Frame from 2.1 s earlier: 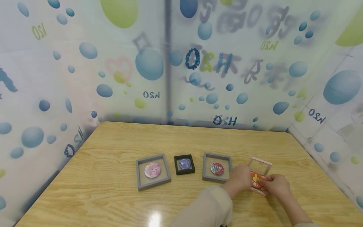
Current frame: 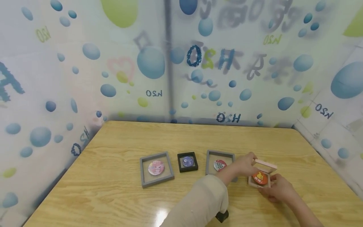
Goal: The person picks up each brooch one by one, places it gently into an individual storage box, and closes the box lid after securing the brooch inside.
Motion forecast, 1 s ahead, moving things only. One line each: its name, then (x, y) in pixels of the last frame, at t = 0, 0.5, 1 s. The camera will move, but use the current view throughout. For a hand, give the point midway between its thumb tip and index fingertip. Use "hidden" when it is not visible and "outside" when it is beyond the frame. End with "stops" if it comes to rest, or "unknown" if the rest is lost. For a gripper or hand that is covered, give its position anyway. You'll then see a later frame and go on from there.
left hand: (255, 165) (253, 178) unknown

